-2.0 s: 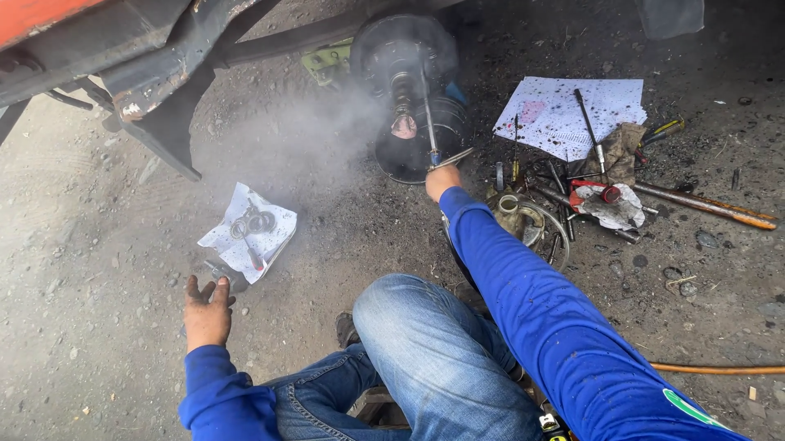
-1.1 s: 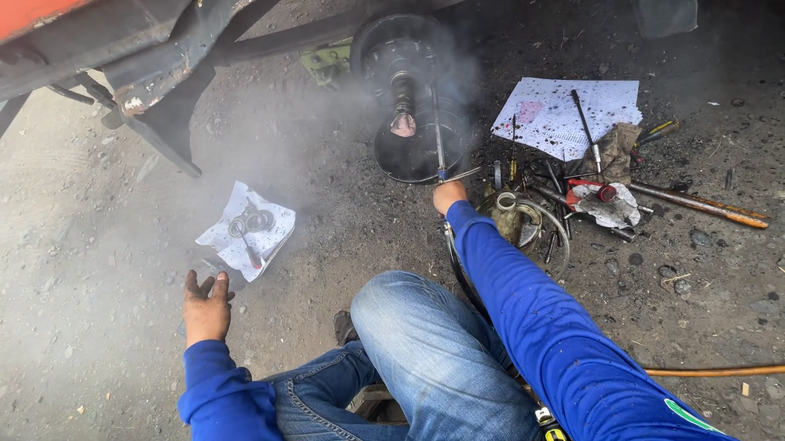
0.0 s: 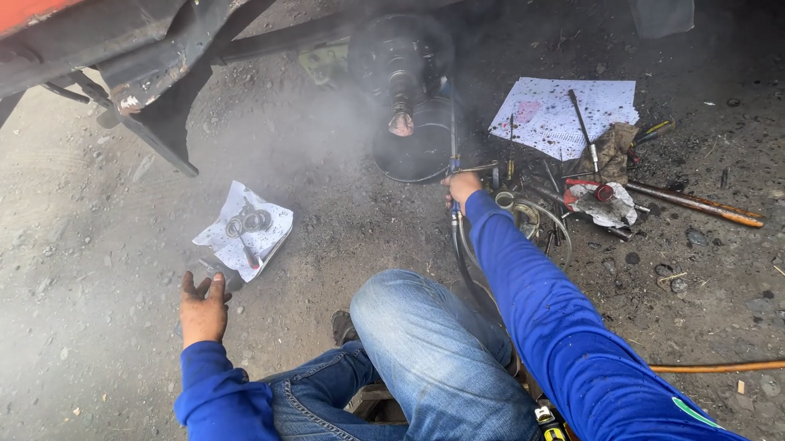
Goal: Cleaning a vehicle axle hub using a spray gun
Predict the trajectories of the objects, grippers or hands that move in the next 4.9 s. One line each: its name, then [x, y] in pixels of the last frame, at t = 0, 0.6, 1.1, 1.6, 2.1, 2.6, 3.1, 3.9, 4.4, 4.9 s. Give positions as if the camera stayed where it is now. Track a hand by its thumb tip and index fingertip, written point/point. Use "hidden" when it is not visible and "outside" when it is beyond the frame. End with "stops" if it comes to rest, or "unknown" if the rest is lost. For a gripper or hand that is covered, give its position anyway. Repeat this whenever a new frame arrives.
blue spray gun with long metal nozzle: [454, 160] [451, 165] [443, 167] [422, 164] [419, 164] [431, 162] [442, 163] [414, 132] [414, 124] [430, 149]
left hand: [220, 274]/[189, 276] [219, 271]/[189, 274] [219, 264]/[186, 258] [206, 254]/[167, 235] [192, 252]/[153, 232] [187, 256]/[146, 236] [198, 257]/[145, 238] [240, 229]/[184, 199] [236, 224]/[174, 200] [226, 223]/[163, 205]
right hand: [443, 182]/[444, 183] [441, 190]/[441, 188] [439, 188]/[442, 180] [429, 187]/[434, 180] [429, 185]/[440, 171] [440, 182]/[451, 166] [450, 187]/[460, 171] [439, 187]/[457, 164] [438, 184]/[455, 163] [436, 181]/[451, 160]

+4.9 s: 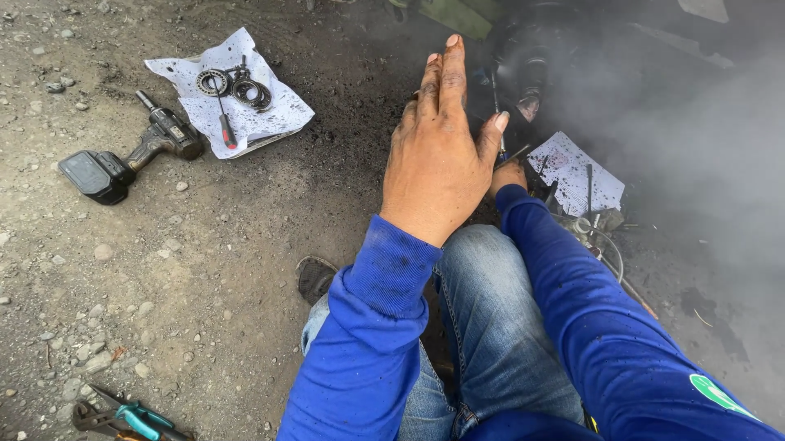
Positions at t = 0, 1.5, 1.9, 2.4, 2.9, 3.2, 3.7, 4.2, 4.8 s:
blue spray gun with long metal nozzle: [502, 149] [494, 148] [492, 147] [493, 151] [493, 150] [491, 162] [494, 179] [497, 180] [490, 182]
left hand: [505, 117]/[452, 41] [491, 121]/[439, 43] [489, 120]/[437, 44] [482, 125]/[432, 50] [484, 129]/[435, 54] [481, 129]/[435, 59] [378, 104]/[324, 63] [423, 118]/[374, 68] [414, 120]/[371, 59]
right hand: [491, 180]/[510, 170] [490, 175]/[503, 168] [490, 171]/[501, 164] [491, 174]/[500, 167] [489, 184]/[500, 169] [482, 183]/[496, 177] [490, 202]/[489, 201] [492, 199]/[493, 199] [488, 199]/[486, 199]

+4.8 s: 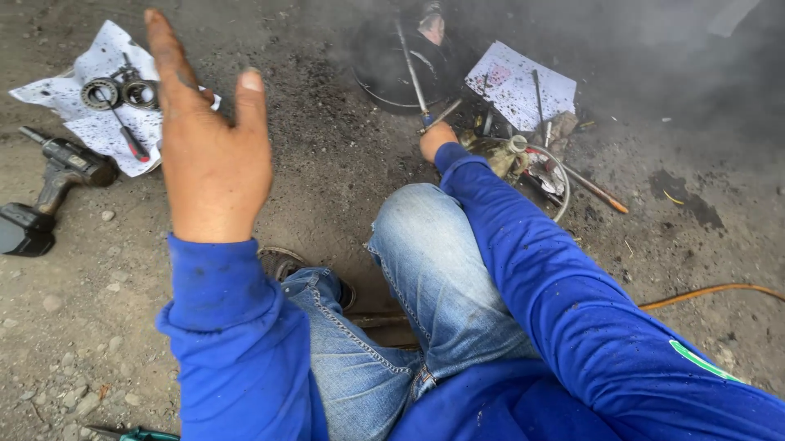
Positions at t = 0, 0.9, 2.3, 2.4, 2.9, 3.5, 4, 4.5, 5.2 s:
blue spray gun with long metal nozzle: [426, 116] [439, 100] [420, 79] [420, 80] [423, 77] [425, 76] [421, 66] [424, 65] [422, 71]
left hand: [247, 78]/[146, 16] [293, 86]/[206, 16] [294, 94]/[218, 32] [293, 94]/[217, 34] [292, 96]/[218, 34] [295, 95]/[221, 34] [293, 92]/[217, 32] [294, 92]/[215, 29] [293, 96]/[221, 36]
right hand: [428, 136]/[427, 136] [438, 121]/[448, 115] [421, 105]/[440, 84] [423, 104]/[439, 85] [426, 103]/[429, 94] [428, 101]/[439, 85] [426, 94]/[434, 76] [425, 101]/[437, 75] [429, 99]/[437, 81]

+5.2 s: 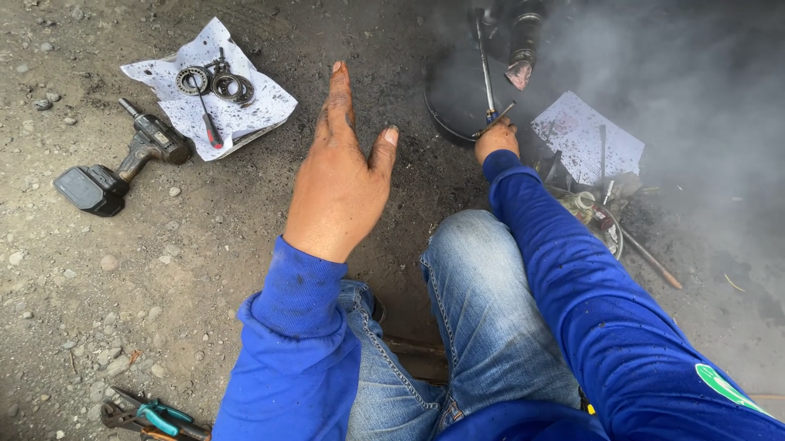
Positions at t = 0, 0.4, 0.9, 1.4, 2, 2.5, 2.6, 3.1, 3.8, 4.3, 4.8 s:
blue spray gun with long metal nozzle: [491, 111] [508, 118] [506, 115] [504, 115] [503, 115] [496, 105] [495, 98] [493, 88] [493, 82] [490, 95] [497, 97]
left hand: [391, 134]/[338, 69] [404, 133]/[347, 64] [408, 131]/[354, 59] [412, 131]/[358, 59] [411, 132]/[358, 56] [407, 130]/[352, 60] [406, 130]/[353, 60] [403, 128]/[350, 58] [401, 126]/[345, 55] stops
right hand: [492, 139]/[504, 123] [496, 137]/[496, 138] [489, 136]/[490, 131] [488, 137]/[493, 129] [487, 137]/[486, 134] [490, 129]/[493, 126] [492, 122]/[498, 117] [488, 132]/[507, 97] [494, 124]/[507, 92] [489, 126]/[505, 111] [497, 122]/[512, 110]

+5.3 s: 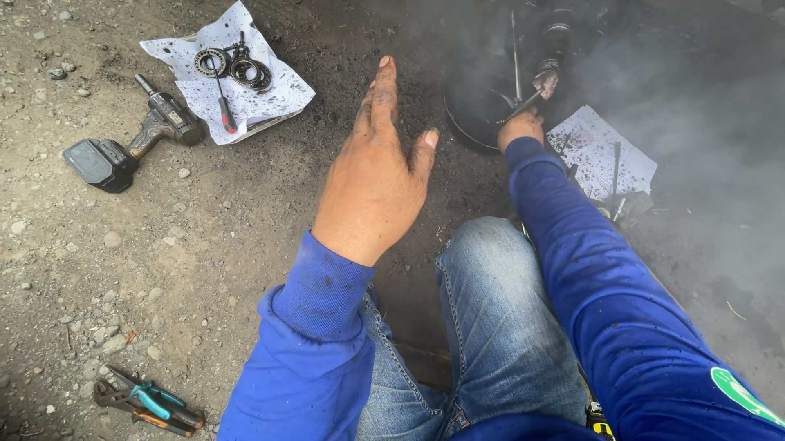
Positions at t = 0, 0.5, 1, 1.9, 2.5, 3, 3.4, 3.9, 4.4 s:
blue spray gun with long metal nozzle: [519, 100] [529, 86] [529, 91] [560, 114] [556, 109] [571, 102] [582, 120] [583, 123] [576, 123]
left hand: [431, 137]/[386, 67] [431, 133]/[385, 62] [432, 131]/[386, 62] [427, 132]/[384, 65] [454, 130]/[413, 60] [577, 101]/[555, 35] [574, 96]/[557, 34] [605, 89]/[574, 32] [611, 84]/[581, 25]
right hand: [518, 138]/[535, 114] [520, 127]/[551, 94] [520, 126]/[546, 102] [550, 146]/[545, 147] [543, 135]/[545, 139] [561, 128]/[555, 123] [571, 139]/[566, 134] [571, 138]/[567, 139] [564, 143]/[561, 137]

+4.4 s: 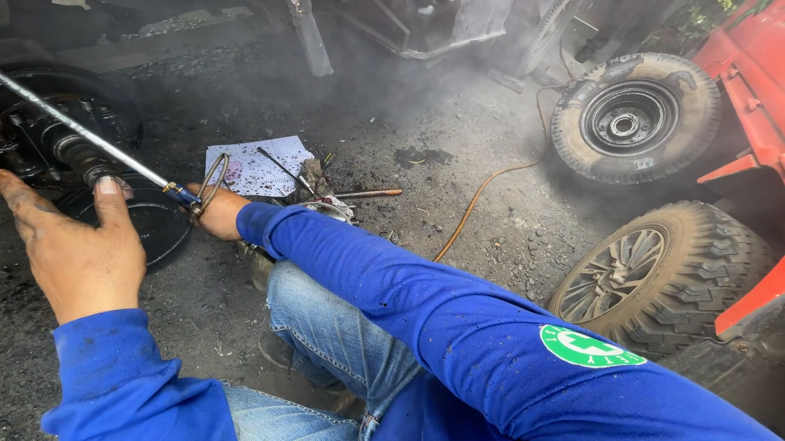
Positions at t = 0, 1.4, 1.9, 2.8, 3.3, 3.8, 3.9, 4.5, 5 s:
blue spray gun with long metal nozzle: [178, 194] [183, 187] [193, 178] [191, 181] [192, 176] [206, 178] [208, 178] [214, 176] [316, 151]
left hand: [104, 186]/outside [100, 179]/outside [100, 183]/outside [119, 244]/[38, 244] [85, 258]/outside [48, 295]/outside [31, 308]/outside [55, 325]/outside [81, 328]/outside
right hand: [191, 212]/[184, 210] [191, 212]/[179, 198] [204, 206]/[194, 192] [191, 208]/[188, 199] [196, 203]/[195, 196] [201, 203]/[205, 198] [203, 203]/[207, 198] [210, 199]/[215, 197] [318, 170]/[316, 164]

